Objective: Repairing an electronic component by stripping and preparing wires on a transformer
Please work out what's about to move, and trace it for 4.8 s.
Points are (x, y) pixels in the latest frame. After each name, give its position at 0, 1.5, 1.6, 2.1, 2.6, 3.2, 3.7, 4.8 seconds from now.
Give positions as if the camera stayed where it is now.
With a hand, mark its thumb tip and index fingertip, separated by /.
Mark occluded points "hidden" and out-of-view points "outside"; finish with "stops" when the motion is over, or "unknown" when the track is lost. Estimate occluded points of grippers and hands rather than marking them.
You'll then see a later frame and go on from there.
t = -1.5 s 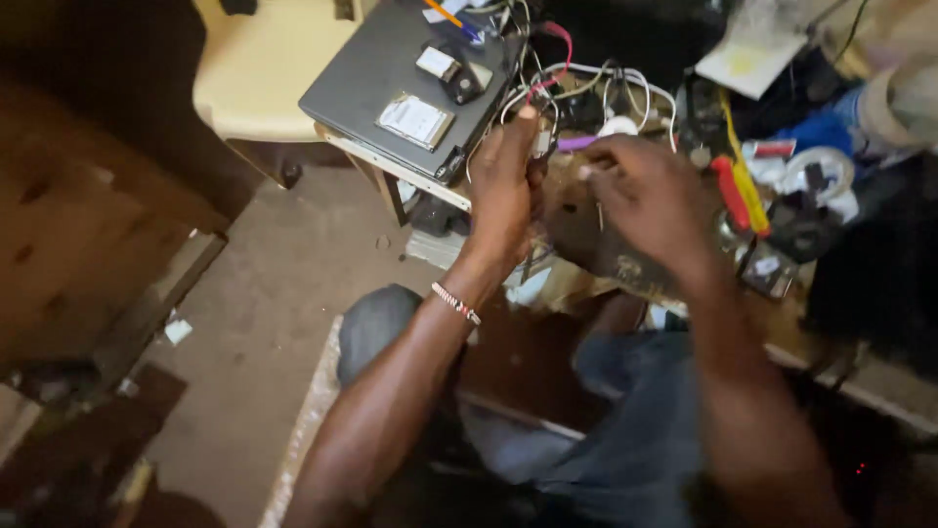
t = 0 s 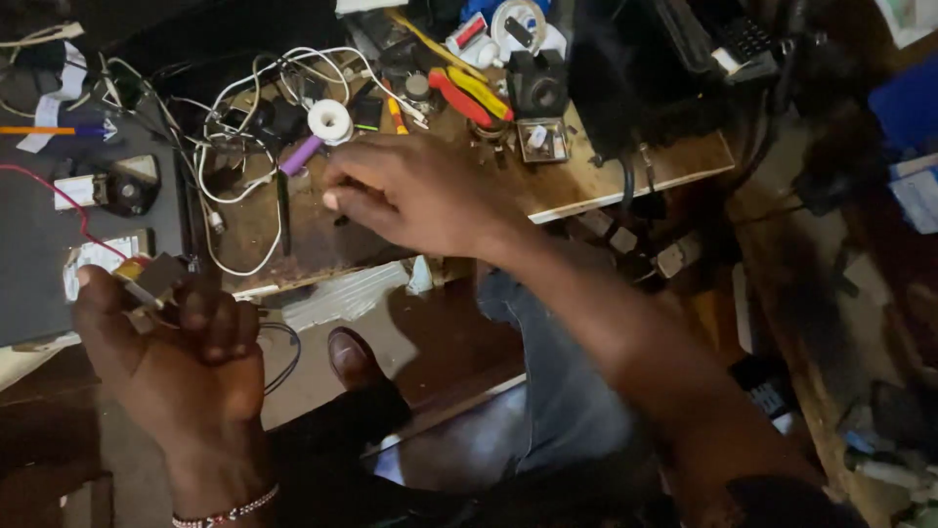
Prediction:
small transformer with yellow and red windings: (151, 279) (320, 245) (321, 246) (330, 257) (303, 251) (285, 257) (333, 272) (351, 296)
short red wire: (62, 195) (292, 132) (288, 136) (287, 151) (345, 230) (327, 260) (317, 210) (346, 205)
left hand: (92, 271)/(160, 292) (329, 256)/(329, 246) (330, 254)/(329, 252) (341, 272)/(332, 245) (318, 257)/(307, 229) (303, 257)/(294, 224) (344, 279)/(324, 219) (377, 309)/(364, 271)
right hand: (336, 200)/(337, 194) (316, 196)/(316, 162) (323, 184)/(316, 158) (341, 156)/(308, 163) (316, 201)/(291, 205) (288, 260)/(262, 244) (326, 233)/(304, 257) (358, 197)/(363, 236)

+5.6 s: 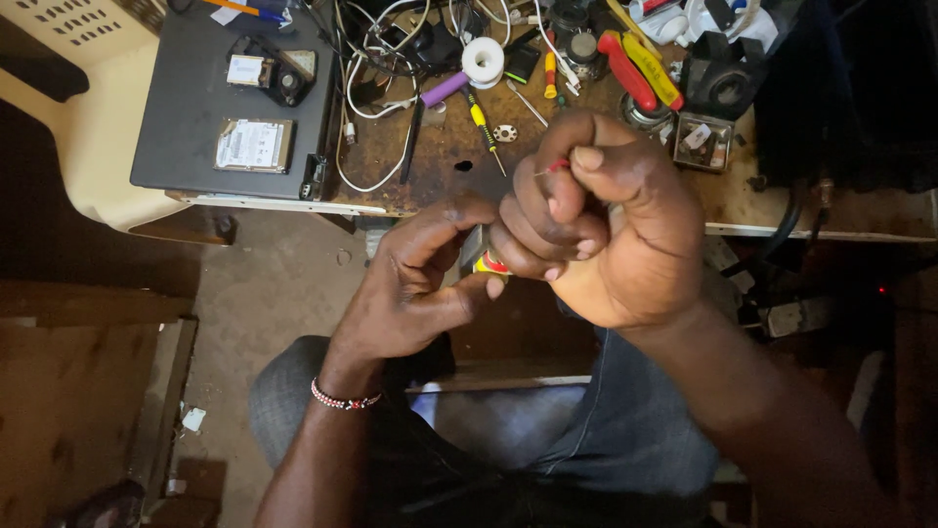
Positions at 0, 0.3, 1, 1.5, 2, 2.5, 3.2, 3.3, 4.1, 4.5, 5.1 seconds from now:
small transformer with yellow and red windings: (487, 258) (487, 258) (488, 259) (490, 259) (490, 261) (490, 264) (494, 274) (495, 273) (486, 259) (470, 248) (428, 229)
short red wire: (560, 166) (557, 162) (558, 160) (568, 152) hidden hidden (597, 132) (598, 130) (534, 141) (519, 191) (490, 189)
left hand: (506, 278)/(510, 237) (504, 279)/(511, 230) (505, 281)/(510, 228) (505, 285)/(506, 227) (507, 289)/(510, 225) (502, 291)/(509, 226) (509, 306)/(514, 238) (507, 306)/(514, 241) (540, 274)/(522, 234) (530, 265)/(502, 236) (470, 220)/(445, 197)
right hand: (578, 161)/(567, 210) (574, 161)/(565, 208) (573, 157)/(567, 210) (575, 153)/(575, 208) (576, 150)/(579, 200) (581, 148)/(584, 197) (601, 142)/(610, 189) (601, 143)/(606, 188) (541, 136)/(516, 166) (528, 147)/(494, 144) (473, 177)/(453, 157)

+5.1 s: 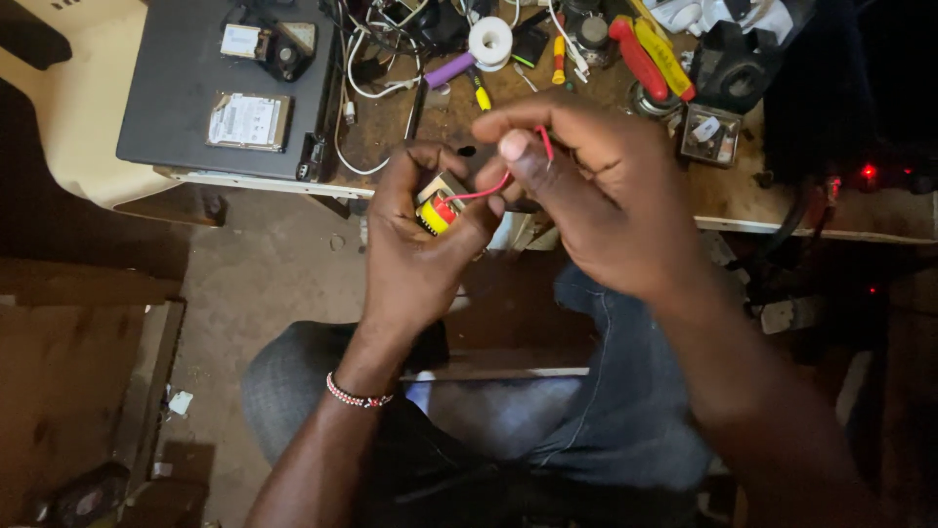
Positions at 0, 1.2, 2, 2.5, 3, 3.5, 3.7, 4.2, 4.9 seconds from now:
small transformer with yellow and red windings: (441, 208) (464, 224) (488, 247) (505, 269) (508, 272) (510, 271) (513, 277) (520, 267) (500, 278)
short red wire: (516, 164) (494, 151) (555, 190) (547, 172) (632, 132) (672, 99) (692, 98) (795, 40) (729, 167)
left hand: (485, 200)/(460, 175) (515, 245)/(474, 188) (538, 269)/(493, 266) (570, 317)/(551, 258) (562, 278)/(546, 249) (560, 290)/(550, 246) (565, 301)/(546, 258) (576, 290)/(569, 240) (548, 307)/(553, 264)
right hand: (501, 149)/(476, 129) (493, 212)/(464, 189) (573, 225)/(532, 232) (576, 193)/(536, 228) (648, 158)/(616, 204) (682, 135)/(660, 181) (704, 129)/(679, 185) (767, 114)/(775, 144) (761, 187)/(688, 246)

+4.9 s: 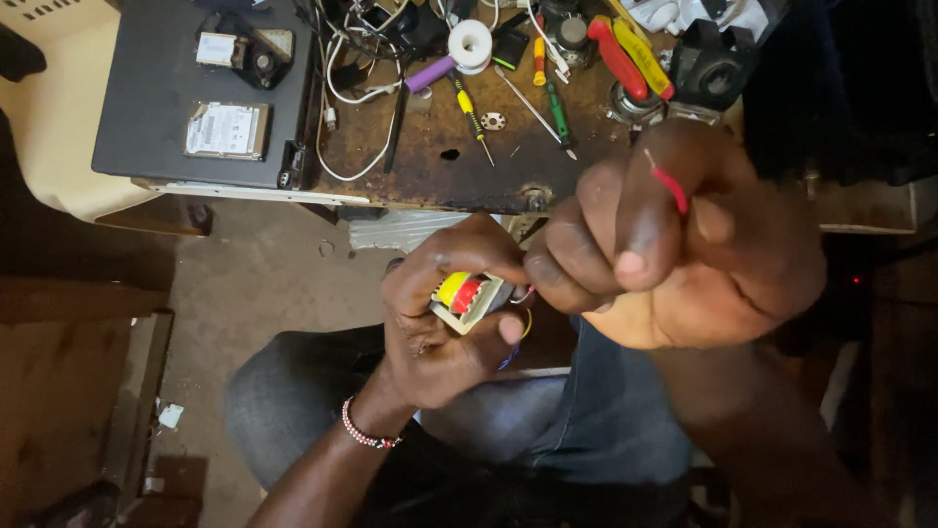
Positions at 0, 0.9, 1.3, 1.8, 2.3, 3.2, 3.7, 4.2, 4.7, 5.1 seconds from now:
small transformer with yellow and red windings: (466, 296) (468, 303) (472, 302) (474, 307) (456, 317) (441, 294) (431, 282) (399, 257) (382, 264) (386, 273)
short red wire: (673, 191) (668, 265) (649, 317) (622, 380) (586, 399) (570, 98) (604, 95) (501, 135) (451, 250) (457, 248)
left hand: (514, 325)/(520, 280) (515, 337)/(522, 297) (506, 342)/(519, 304) (485, 363)/(521, 313) (467, 374)/(507, 330) (505, 303)/(509, 291) (494, 280)/(489, 279) (456, 244)/(449, 241) (444, 253)/(434, 253) (444, 250)/(439, 264)
right hand: (704, 212)/(638, 270) (707, 287)/(623, 327) (690, 343)/(609, 373) (629, 420)/(575, 412) (583, 444)/(545, 432) (593, 164)/(583, 192) (599, 167)/(597, 199) (467, 286)/(444, 243) (451, 244)/(454, 229) (472, 239)/(474, 234)

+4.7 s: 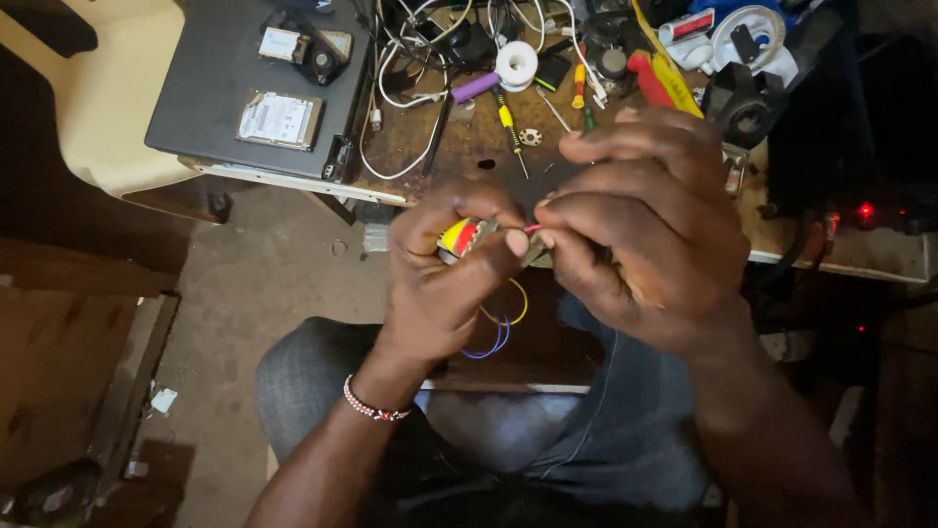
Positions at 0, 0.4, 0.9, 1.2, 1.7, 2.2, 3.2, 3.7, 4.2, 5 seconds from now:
small transformer with yellow and red windings: (466, 238) (473, 245) (490, 258) (493, 255) (456, 232) (453, 229) (421, 217) (451, 222) stops
short red wire: (536, 229) (541, 228) (585, 224) (586, 221) (566, 203) (587, 206) (583, 222) (575, 229) (568, 236) (578, 234)
left hand: (525, 233)/(516, 232) (530, 228)/(522, 241) (533, 227)/(533, 236) (524, 227)/(531, 224) (506, 213)/(501, 221) (506, 210)/(510, 190) (478, 205)/(480, 190) (509, 219)/(510, 212) (501, 208)/(498, 207) (508, 211)/(507, 209)
right hand: (543, 221)/(545, 208) (555, 221)/(558, 217) (565, 211)/(562, 218) (555, 215)/(553, 211) (543, 212)/(550, 193) (561, 211)/(572, 199) (566, 224)/(576, 207) (553, 222)/(554, 213) (550, 223)/(547, 221) (551, 218)/(554, 214)

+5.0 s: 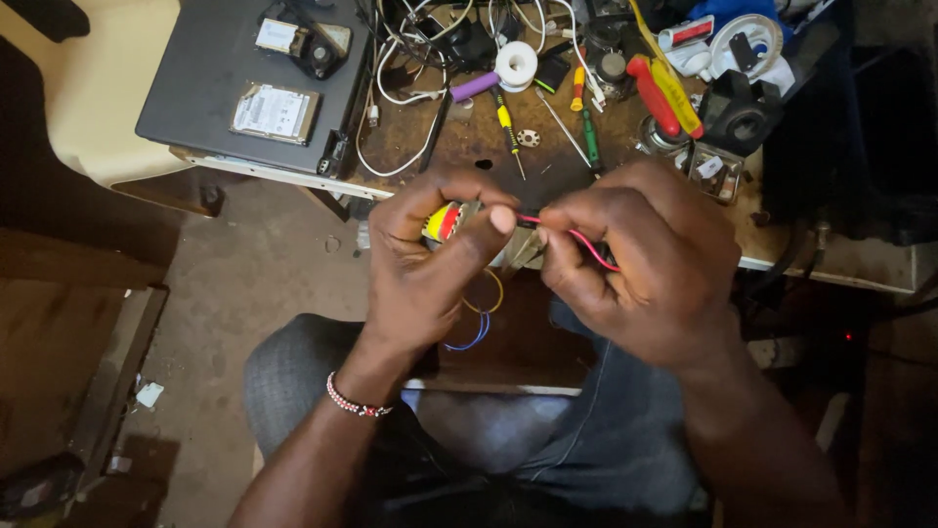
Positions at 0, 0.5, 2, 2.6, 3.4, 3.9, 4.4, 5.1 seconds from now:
small transformer with yellow and red windings: (450, 221) (445, 218) (480, 271) (481, 272) (486, 268) (484, 271) (481, 275) (476, 278)
short red wire: (577, 236) (563, 230) (553, 303) (550, 304) (552, 292) (552, 293) (512, 286) (502, 287)
left hand: (507, 211)/(506, 209) (500, 206)/(498, 221) (403, 216)/(526, 267) (412, 227)/(526, 268) (423, 258)/(521, 265) (412, 267)/(522, 266) (408, 273)/(518, 265) (389, 253)/(521, 275)
right hand: (550, 219)/(553, 215) (529, 221)/(541, 210) (521, 296)/(535, 288) (518, 300)/(536, 293) (516, 286)/(542, 285) (519, 296)/(528, 286) (513, 292)/(521, 277) (515, 297)/(512, 276)

